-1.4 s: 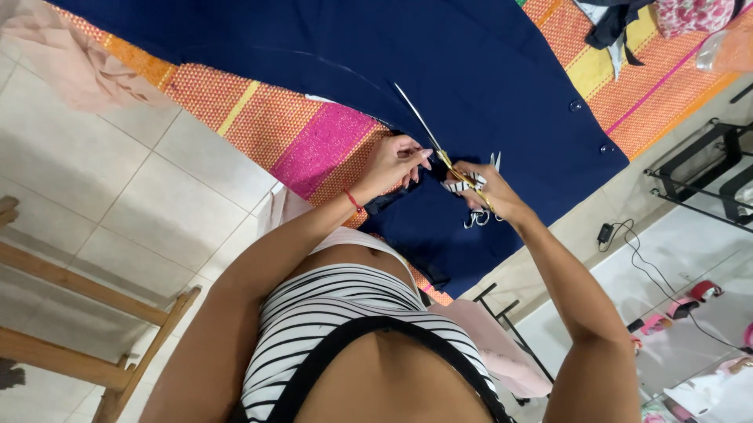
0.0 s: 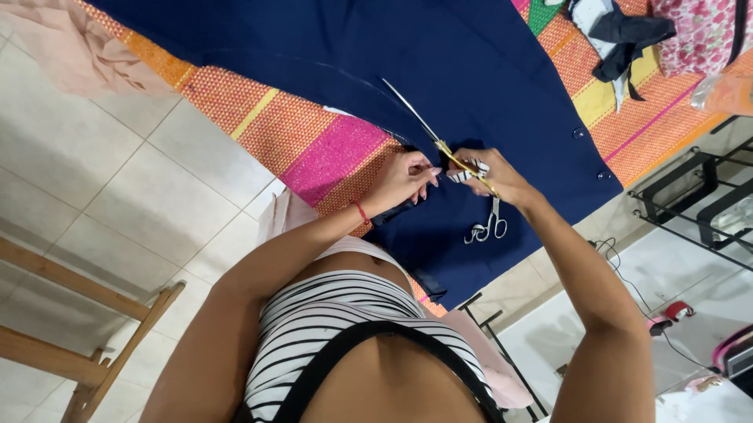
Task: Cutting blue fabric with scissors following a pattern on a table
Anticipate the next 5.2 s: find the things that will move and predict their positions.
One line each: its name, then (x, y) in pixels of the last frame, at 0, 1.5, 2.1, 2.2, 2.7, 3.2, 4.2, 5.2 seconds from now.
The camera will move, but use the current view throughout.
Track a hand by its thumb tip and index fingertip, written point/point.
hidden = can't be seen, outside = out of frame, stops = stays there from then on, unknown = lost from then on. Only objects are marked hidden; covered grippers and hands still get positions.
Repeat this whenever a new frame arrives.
large gold-handled shears: (439, 143) (412, 113) (402, 102) (401, 100) (393, 94) (389, 90) (372, 79) (350, 64)
right hand: (451, 178)/(452, 174) (432, 147)/(431, 141) (423, 135)/(425, 131) (422, 132)/(424, 129) (416, 126)/(420, 121) (414, 122)/(415, 114) (405, 110)/(405, 107) (384, 92)/(383, 84)

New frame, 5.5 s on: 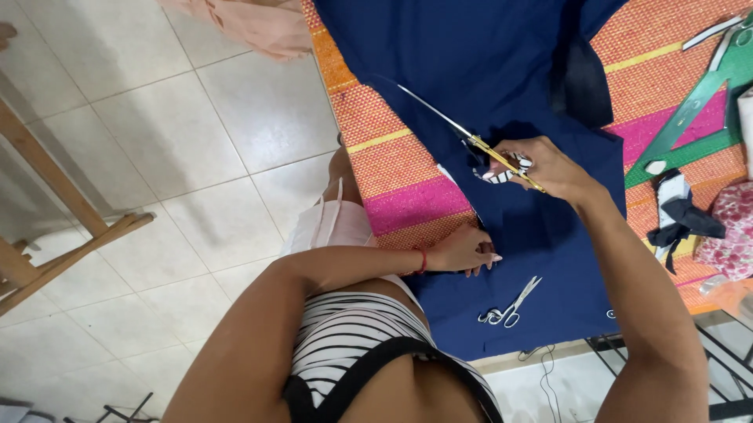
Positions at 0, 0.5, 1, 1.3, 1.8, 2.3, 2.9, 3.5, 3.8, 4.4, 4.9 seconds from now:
large gold-handled shears: (475, 140) (464, 131) (457, 119) (458, 117) (455, 114) (451, 105) (443, 92) (436, 76) (432, 68) (426, 63) (416, 64)
right hand: (495, 178)/(494, 169) (489, 171)/(484, 160) (481, 157)/(481, 147) (487, 154)/(486, 147) (480, 153)/(478, 143) (482, 146)/(481, 133) (476, 127)/(469, 114) (473, 106)/(451, 86) (468, 93)/(467, 85) (463, 88)/(456, 87) (459, 88)/(447, 86)

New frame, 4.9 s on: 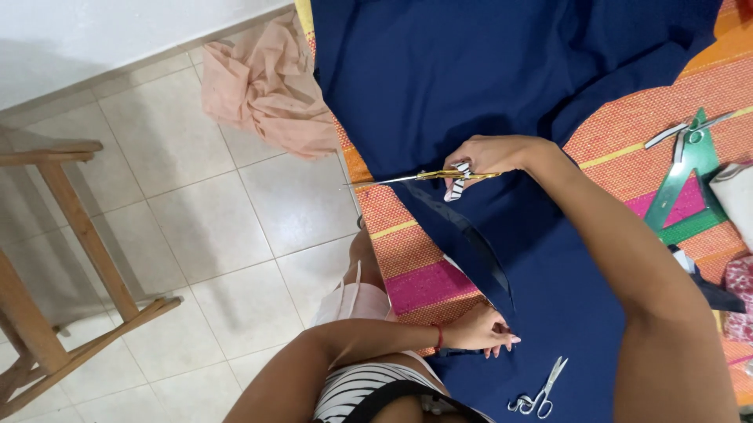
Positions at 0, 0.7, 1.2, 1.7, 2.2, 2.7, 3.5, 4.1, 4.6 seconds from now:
large gold-handled shears: (424, 175) (486, 264) outside outside outside (501, 400) outside stops
large navy blue fabric: (476, 123) (476, 123) (476, 123) (476, 123) (476, 123) (476, 123) (483, 182) (500, 203) (504, 215)
navy fabric strip with pale backing: (453, 241) (462, 283) (519, 370) outside hidden hidden hidden hidden hidden
left hand: (520, 341)/(507, 349) (478, 390)/(463, 388) (525, 375)/(521, 365) outside (621, 283)/(652, 279) (394, 168)/(403, 141) (387, 191)/(390, 195) (440, 276)/(448, 276) (442, 367)/(435, 357)
right hand: (460, 190)/(450, 189) (503, 316)/(499, 292) outside outside outside/(492, 419) (487, 408)/(500, 417) (444, 397)/(469, 390) (457, 398)/(470, 386) outside

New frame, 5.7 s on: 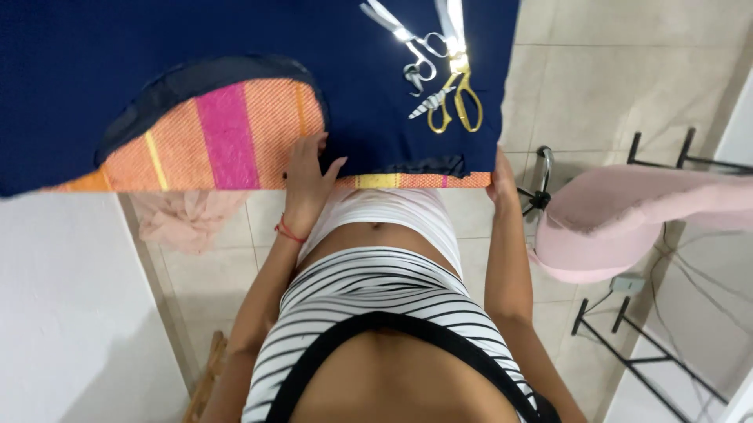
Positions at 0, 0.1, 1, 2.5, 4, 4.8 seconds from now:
small silver scissors: (402, 34) (402, 34) (402, 34) (402, 34) (403, 65) (333, 142)
large navy blue fabric: (194, 29) (199, 29) (188, 18) (186, 30) (132, 33) (132, 33)
left hand: (340, 161)/(322, 137) (347, 160)/(323, 138) (349, 164)/(329, 144) (316, 181)/(303, 185) (301, 116)/(315, 101) (302, 85)/(308, 89)
right hand: (498, 134)/(486, 135) (490, 137)/(483, 139) (513, 146)/(511, 148) (494, 163)/(522, 158) (408, 84)/(414, 68) (337, 179)/(331, 148)

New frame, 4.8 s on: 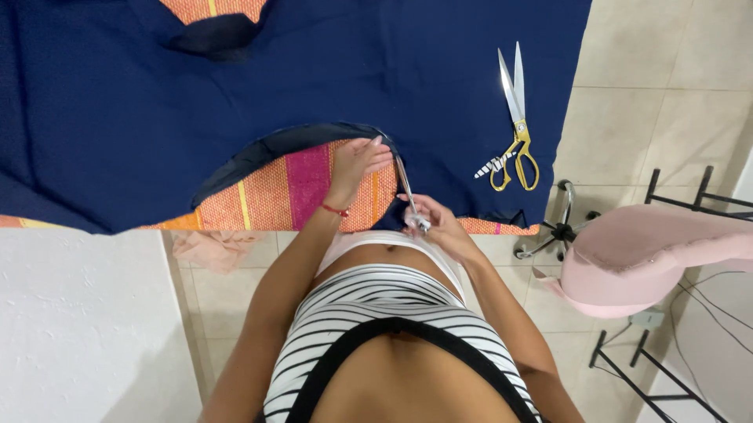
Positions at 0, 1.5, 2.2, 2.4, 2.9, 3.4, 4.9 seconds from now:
small silver scissors: (408, 192) (409, 170) (407, 153) (406, 149) (398, 138) (391, 131) (352, 121)
right hand: (411, 224)/(403, 195) (403, 194)/(405, 185) (407, 181)/(410, 172) (408, 175)/(409, 167) (405, 164)/(405, 156) (395, 154)/(394, 147) (364, 146)/(363, 138)

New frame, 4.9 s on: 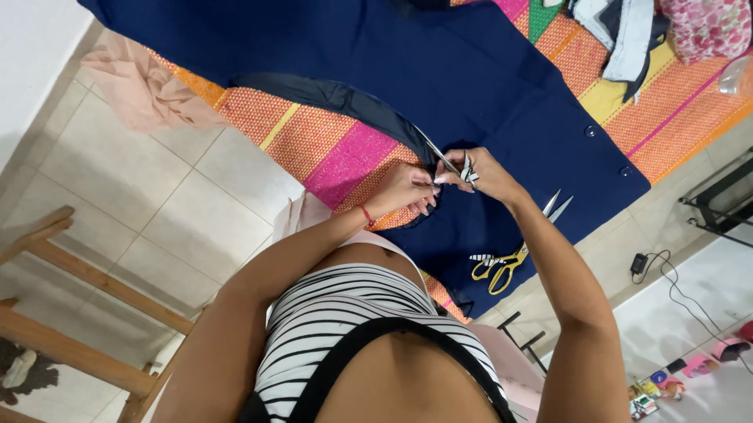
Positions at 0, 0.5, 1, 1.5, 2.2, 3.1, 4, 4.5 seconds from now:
small silver scissors: (441, 155) (430, 142) (424, 134) (413, 122) (397, 111) (377, 100) (355, 95) (341, 91)
left hand: (435, 193)/(436, 188) (434, 192)/(435, 186) (433, 193)/(434, 188) (432, 194)/(435, 193) (434, 195)/(436, 194) (439, 195)/(440, 197) (439, 192)/(441, 199) (442, 194)/(439, 207)
right hand: (435, 183)/(439, 176) (426, 169)/(428, 161) (424, 164)/(426, 155) (416, 155)/(416, 143) (405, 144)/(406, 132) (391, 131)/(389, 119) (371, 126)/(369, 115) (358, 122)/(355, 111)

